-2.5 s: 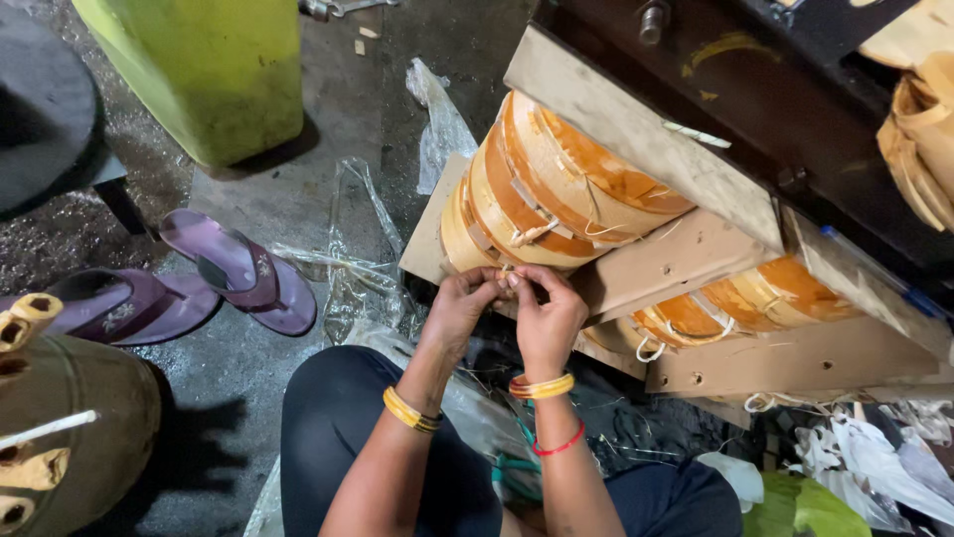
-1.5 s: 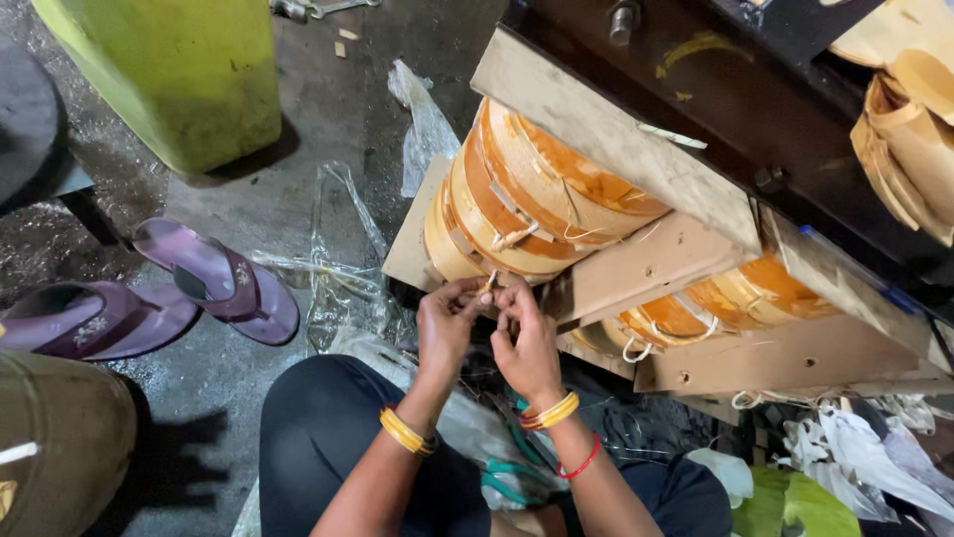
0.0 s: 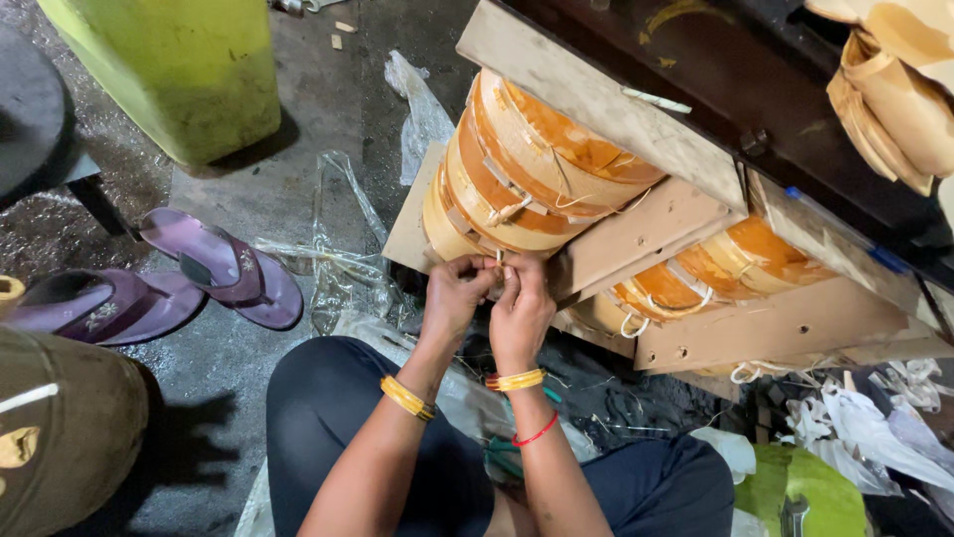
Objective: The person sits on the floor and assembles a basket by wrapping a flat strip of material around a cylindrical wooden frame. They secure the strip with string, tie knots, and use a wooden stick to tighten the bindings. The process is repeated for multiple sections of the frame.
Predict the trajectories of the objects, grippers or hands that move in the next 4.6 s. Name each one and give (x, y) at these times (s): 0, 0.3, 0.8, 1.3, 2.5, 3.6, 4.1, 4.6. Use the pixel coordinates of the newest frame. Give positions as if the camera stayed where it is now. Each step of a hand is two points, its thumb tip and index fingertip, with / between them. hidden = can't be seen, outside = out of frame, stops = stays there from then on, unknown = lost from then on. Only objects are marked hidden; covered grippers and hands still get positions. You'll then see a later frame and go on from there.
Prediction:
tan paper piece folded into a strip: outside outside outside outside (902, 211) (948, 297) (836, 420) hidden
tan paper piece with brown stripe: hidden hidden hidden hidden outside outside (851, 474) hidden
left hand: (496, 270)/(497, 269) (495, 269)/(499, 268) (480, 263)/(490, 265) (480, 275)/(483, 271) outside outside (909, 463)/(901, 433) (717, 435)/(727, 428)
right hand: (512, 269)/(515, 259) (516, 302)/(533, 281) (494, 277)/(498, 268) (482, 298)/(492, 274) outside outside (949, 326)/(942, 314) (939, 314)/(932, 303)

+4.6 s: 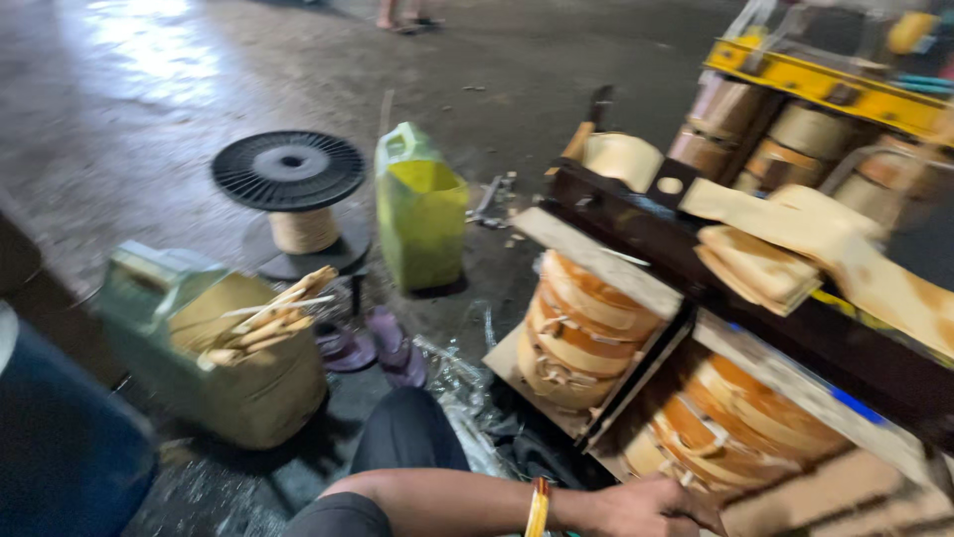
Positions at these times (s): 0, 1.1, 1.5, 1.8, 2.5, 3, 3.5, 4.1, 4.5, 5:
tan paper piece folded into a strip: hidden (677, 528) (680, 527) (678, 533) outside outside outside outside outside outside
left hand: (697, 533)/(711, 532) (678, 503)/(664, 513) (677, 502)/(669, 503) (676, 506)/(664, 505) (561, 461)/(561, 447) outside outside outside outside outside
right hand: (866, 413)/(866, 407) (854, 430)/(856, 424) (846, 429)/(848, 423) (833, 429)/(835, 423) outside outside outside outside outside outside

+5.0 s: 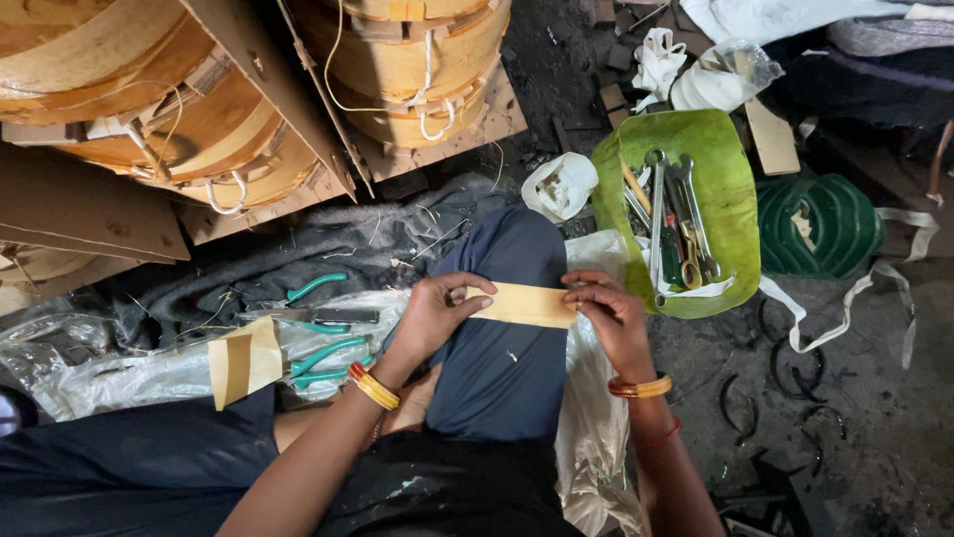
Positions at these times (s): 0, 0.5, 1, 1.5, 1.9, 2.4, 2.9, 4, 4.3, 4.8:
tan paper piece folded into a strip: (523, 304) (520, 304) (513, 308) (515, 306) (513, 299) (477, 308) (308, 335) (283, 287) (285, 317) (272, 325)
left hand: (485, 300)/(487, 292) (480, 302)/(482, 294) (474, 301)/(475, 288) (459, 312)/(482, 302) (461, 314)/(477, 303) (463, 317)/(453, 307) (278, 375)/(292, 356) (252, 286)/(266, 277) (259, 280)/(264, 252) (247, 289)/(247, 254)
right hand: (580, 306)/(568, 298) (553, 308)/(565, 273) (561, 310)/(559, 303) (564, 306)/(555, 298) (572, 284)/(558, 280) (438, 247)/(444, 201) (552, 182)/(550, 149) (563, 179)/(560, 152) (350, 294)/(304, 286) (303, 270)/(273, 259)

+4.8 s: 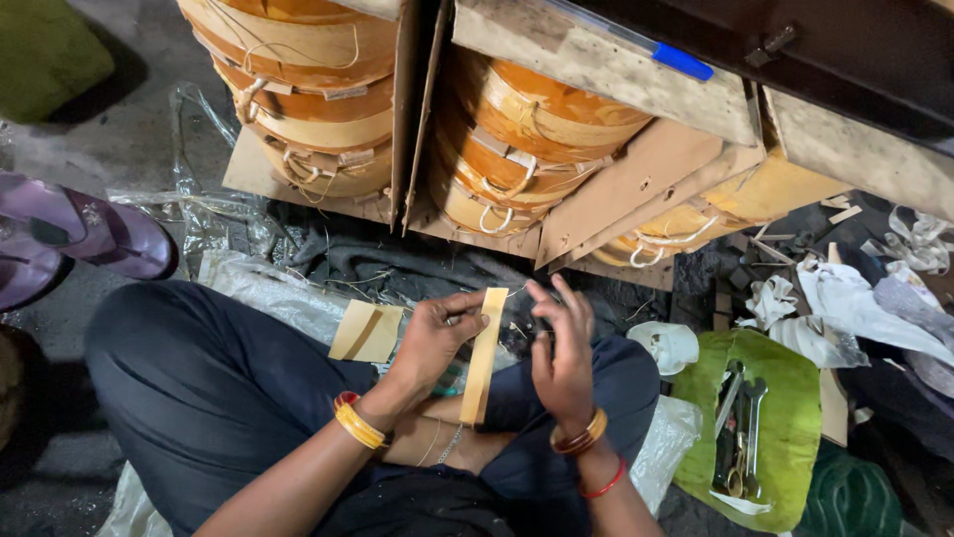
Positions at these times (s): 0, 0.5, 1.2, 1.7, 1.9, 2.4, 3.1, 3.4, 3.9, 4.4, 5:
tan paper piece folded into a strip: (483, 355) (525, 323) (502, 285) (502, 281) (504, 273) (503, 274) (504, 271) (508, 269) (503, 254) (501, 243) (487, 230)
left hand: (487, 320)/(495, 294) (496, 263)/(505, 234) (496, 233)/(504, 211) (496, 223)/(497, 213) (497, 220)/(493, 211) (486, 226)/(481, 214) (486, 242)/(489, 217) (473, 256)/(493, 233) (491, 244)/(489, 236) (483, 254)/(493, 222) (487, 228)/(473, 222)
right hand: (545, 333)/(540, 316) (536, 290)/(528, 289) (502, 243)/(493, 235) (502, 236)/(491, 232) (501, 233)/(488, 229) (500, 237)/(490, 232) (498, 236)/(493, 232) (506, 240)/(491, 238) (501, 252)/(497, 243) (507, 242)/(503, 245) (509, 245)/(499, 232)

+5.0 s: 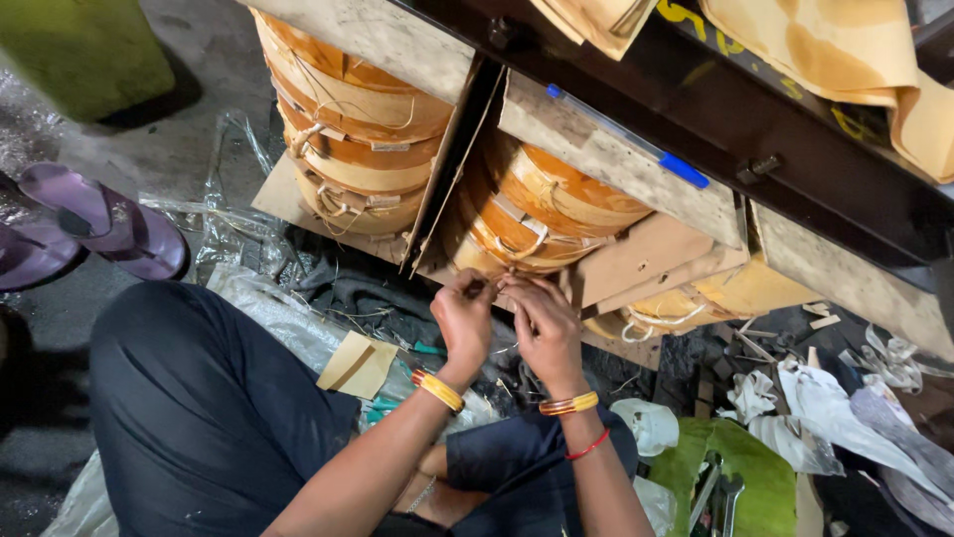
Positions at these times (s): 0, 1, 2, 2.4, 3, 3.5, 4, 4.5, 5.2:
tan paper piece folded into a strip: (496, 282) (493, 286) (481, 292) (504, 294) (497, 329) (502, 327) (516, 261) (513, 274) (489, 299)
left hand: (496, 280)/(483, 273) (478, 282)/(487, 282) (467, 291)/(469, 286) (444, 291)/(436, 283) (497, 325)/(485, 324) (491, 300)/(493, 317) (512, 277)/(510, 275) (508, 284)/(497, 280) (487, 316)/(481, 301)
right hand: (516, 300)/(509, 286) (508, 300)/(498, 276) (511, 295)/(503, 287) (516, 291)/(509, 285) (509, 295)/(505, 282) (515, 305)/(508, 290) (524, 288)/(548, 274) (521, 300)/(522, 278) (502, 306)/(499, 295)

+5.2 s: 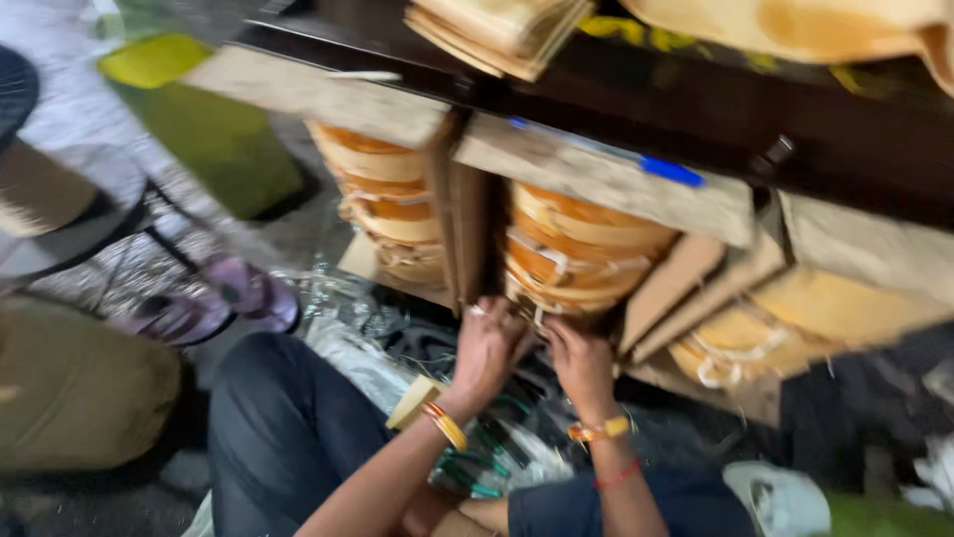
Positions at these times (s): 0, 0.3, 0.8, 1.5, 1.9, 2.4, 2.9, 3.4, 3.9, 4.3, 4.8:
tan paper piece folded into a strip: (534, 325) (528, 354) (542, 330) (533, 320) (539, 330) (540, 332) (550, 307) (541, 317) (548, 311) (552, 325) (542, 329)
left hand: (531, 342)/(524, 327) (539, 336)/(522, 346) (534, 328)/(536, 319) (532, 325)/(532, 312) (527, 326)/(522, 319) (535, 306)/(536, 323) (545, 311)/(546, 311) (544, 314)/(538, 299) (553, 319)/(559, 312) (538, 315)/(545, 312) (541, 316)/(545, 317)
right hand: (550, 331)/(547, 320) (553, 346)/(548, 319) (547, 336)/(544, 327) (537, 329)/(540, 317) (551, 333)/(546, 322) (551, 339)/(558, 333) (551, 328)/(569, 321) (535, 342)/(554, 300) (548, 322)/(538, 322) (552, 322)/(545, 325) (550, 345)/(559, 337)

